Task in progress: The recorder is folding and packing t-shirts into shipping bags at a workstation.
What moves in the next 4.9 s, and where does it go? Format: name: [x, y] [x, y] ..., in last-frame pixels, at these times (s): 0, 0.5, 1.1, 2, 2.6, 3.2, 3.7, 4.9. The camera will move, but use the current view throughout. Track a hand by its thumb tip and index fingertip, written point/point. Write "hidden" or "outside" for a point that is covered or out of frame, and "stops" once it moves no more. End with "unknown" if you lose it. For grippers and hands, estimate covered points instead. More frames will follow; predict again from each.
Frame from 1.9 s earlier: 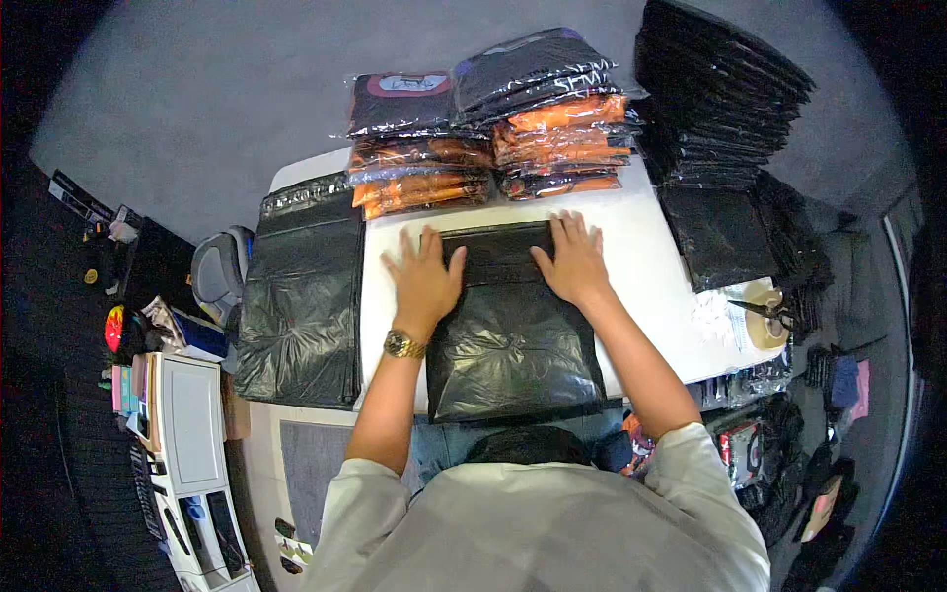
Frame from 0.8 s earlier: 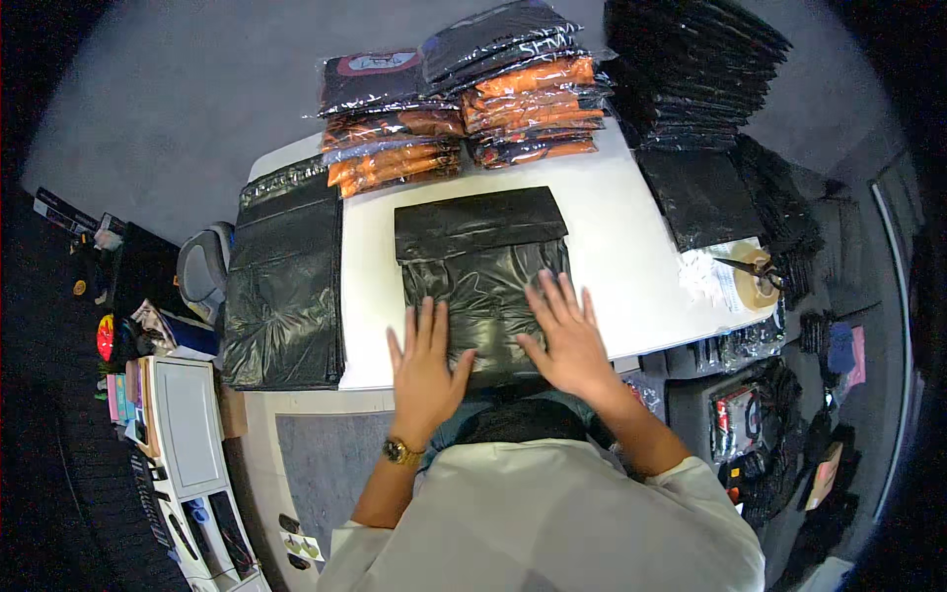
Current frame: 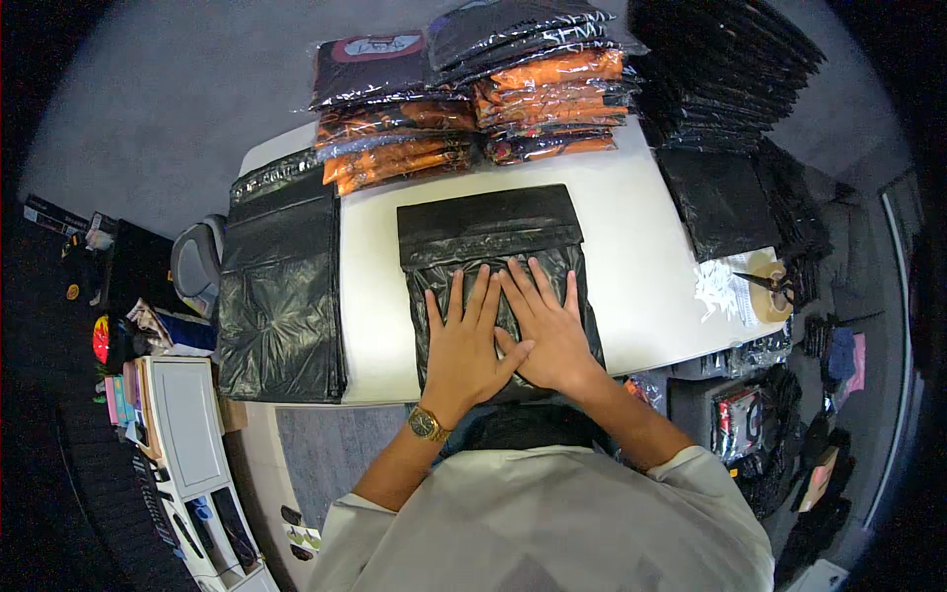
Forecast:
filled black plastic shipping bag: [496, 290] [492, 293] [497, 293] [495, 294] [496, 297] [497, 289] [494, 288] [507, 327]
right hand: [498, 332]/[507, 274] [505, 333]/[515, 272] [536, 258]/[539, 218] [516, 201]/[519, 186] [462, 203]/[470, 192] [528, 177]/[529, 173] [535, 178]/[535, 177] [598, 302]/[604, 298]

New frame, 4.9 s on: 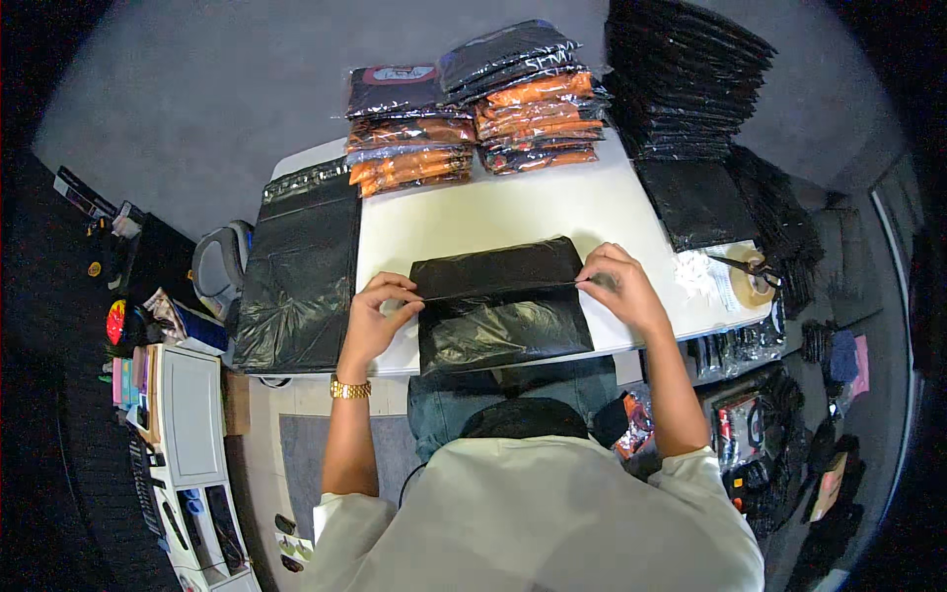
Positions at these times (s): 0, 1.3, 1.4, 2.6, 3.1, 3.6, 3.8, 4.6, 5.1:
filled black plastic shipping bag: [500, 306] [497, 284] [495, 285] [497, 287] [493, 291] [495, 288] stops
left hand: [418, 306]/[417, 297] [427, 209]/[427, 199] [428, 211]/[427, 199] [446, 210]/[441, 207] [456, 209]/[451, 209] [444, 206]/[442, 207] [430, 209]/[427, 209] [412, 210]/[411, 214] [398, 225]/[396, 227]
right hand: [581, 285]/[586, 280] [534, 196]/[533, 182] [531, 203]/[529, 184] [516, 197]/[515, 187] [476, 205]/[479, 199] [486, 200]/[489, 197] [518, 188]/[519, 187] [535, 190]/[539, 190] [562, 197]/[568, 197]

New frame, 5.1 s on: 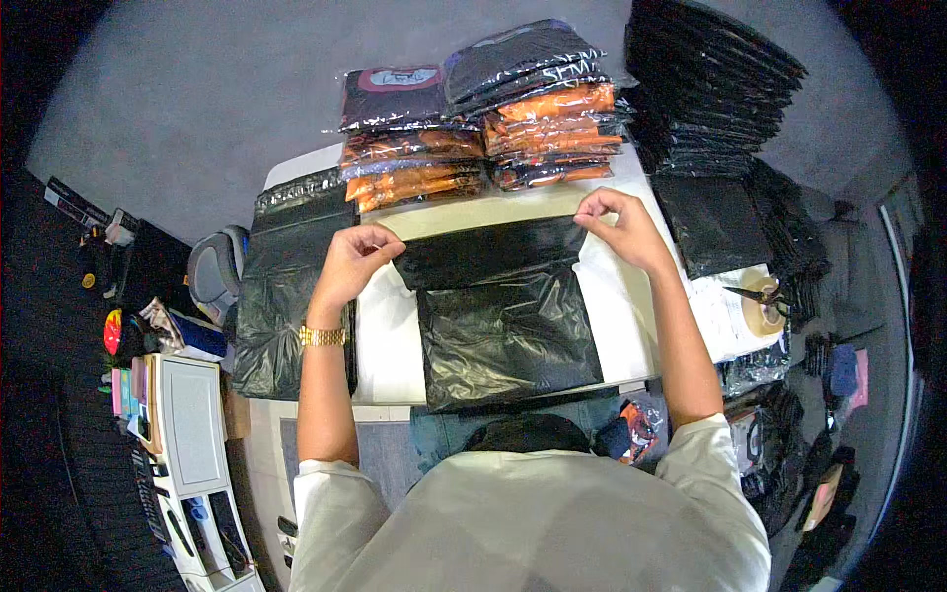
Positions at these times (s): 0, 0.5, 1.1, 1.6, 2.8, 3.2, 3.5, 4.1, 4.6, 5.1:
filled black plastic shipping bag: [502, 311] [505, 312] [499, 299] [497, 302] [504, 322] [506, 332] [506, 332] [506, 327] [507, 331] [505, 321]
left hand: [400, 248]/[398, 249] [400, 247]/[399, 248] [402, 210]/[404, 217] [398, 212]/[402, 218] [399, 273]/[399, 270] [416, 341]/[415, 336] [420, 347]/[420, 344] [423, 287]/[411, 282] [420, 276]/[411, 272] [411, 267]/[411, 259]
right hand: [577, 220]/[582, 220] [557, 240]/[576, 216] [494, 348]/[498, 295] [565, 310]/[579, 265] [592, 256]/[594, 252] [591, 320]/[594, 315] [594, 319]/[594, 315] [575, 263]/[584, 250] [569, 257]/[578, 246] [584, 255]/[578, 246]

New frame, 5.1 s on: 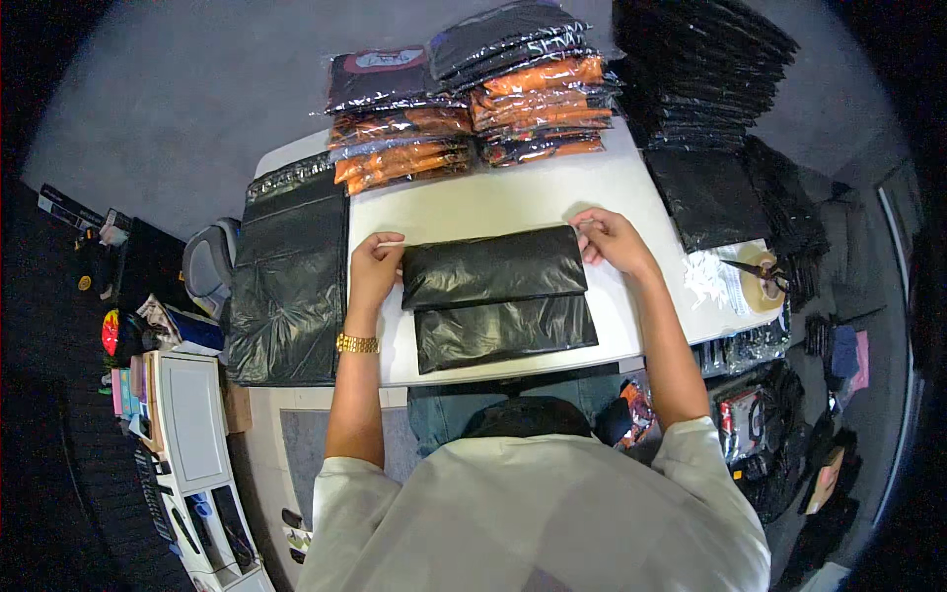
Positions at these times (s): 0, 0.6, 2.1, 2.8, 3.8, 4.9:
left hand: [404, 246]/[403, 238] [399, 257]/[409, 242] [410, 283]/[407, 268] [519, 273]/[495, 225] [420, 300]/[414, 313] [412, 268]/[406, 275]
right hand: [579, 229]/[573, 221] [574, 232]/[565, 220] [583, 252]/[581, 230] [507, 265]/[507, 223] [580, 263]/[587, 241] [582, 244]/[588, 225]

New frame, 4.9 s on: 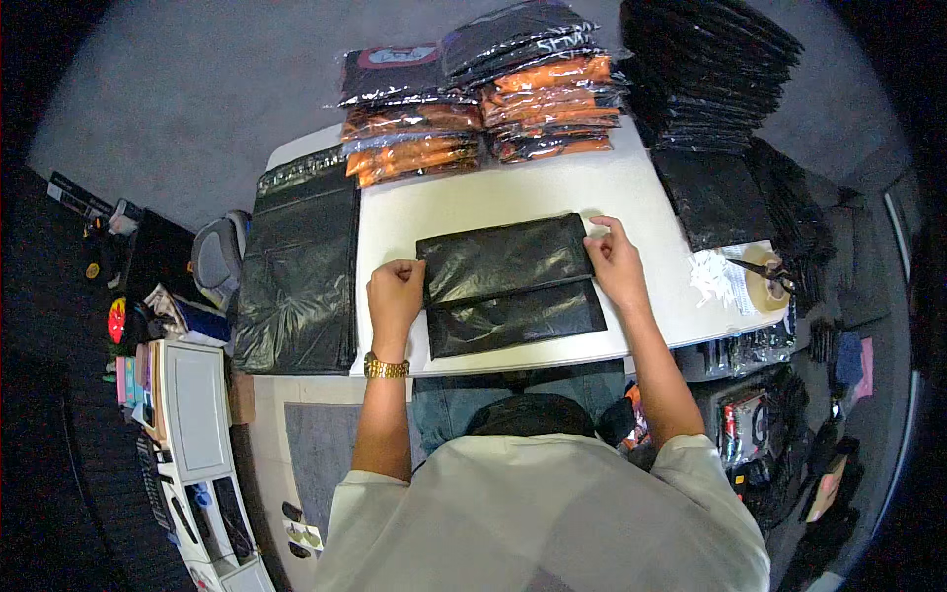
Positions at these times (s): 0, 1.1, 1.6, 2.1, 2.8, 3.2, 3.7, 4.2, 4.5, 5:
left hand: [420, 262]/[414, 268] [513, 341]/[490, 295] [527, 332]/[498, 287] [516, 279]/[489, 238] [480, 269]/[455, 231] [450, 274]/[426, 240] [524, 272]/[504, 226] stops
right hand: [588, 242]/[594, 224] [519, 341]/[521, 289] [514, 337]/[521, 284] [511, 274]/[514, 232] [522, 260]/[530, 219] [543, 264]/[555, 225] [508, 264]/[513, 224] stops

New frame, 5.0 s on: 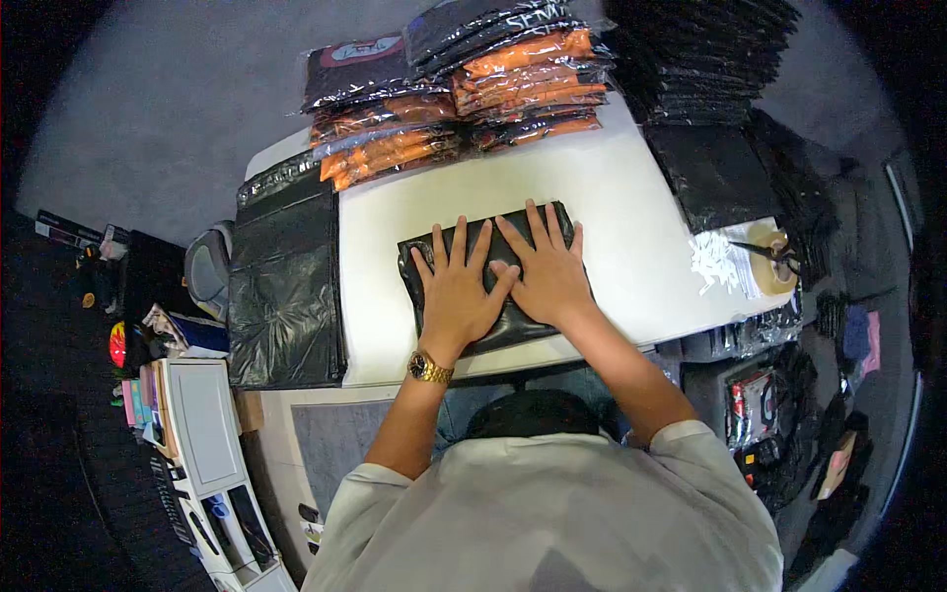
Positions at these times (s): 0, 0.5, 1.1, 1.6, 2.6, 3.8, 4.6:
small white tape strip: hidden hidden hidden hidden [676, 256] [506, 291] [502, 273]
left hand: [511, 272]/[486, 224] [410, 285]/[382, 254] [564, 280]/[554, 278] [686, 259]/[687, 239] [675, 252]/[669, 245] [499, 294]/[495, 291] [502, 275]/[498, 276]
right hand: [498, 264]/[505, 217] [527, 256]/[541, 210] [638, 303]/[646, 309] [695, 304]/[703, 282] [695, 295]/[701, 273] [518, 297]/[513, 297] [506, 272]/[509, 269]

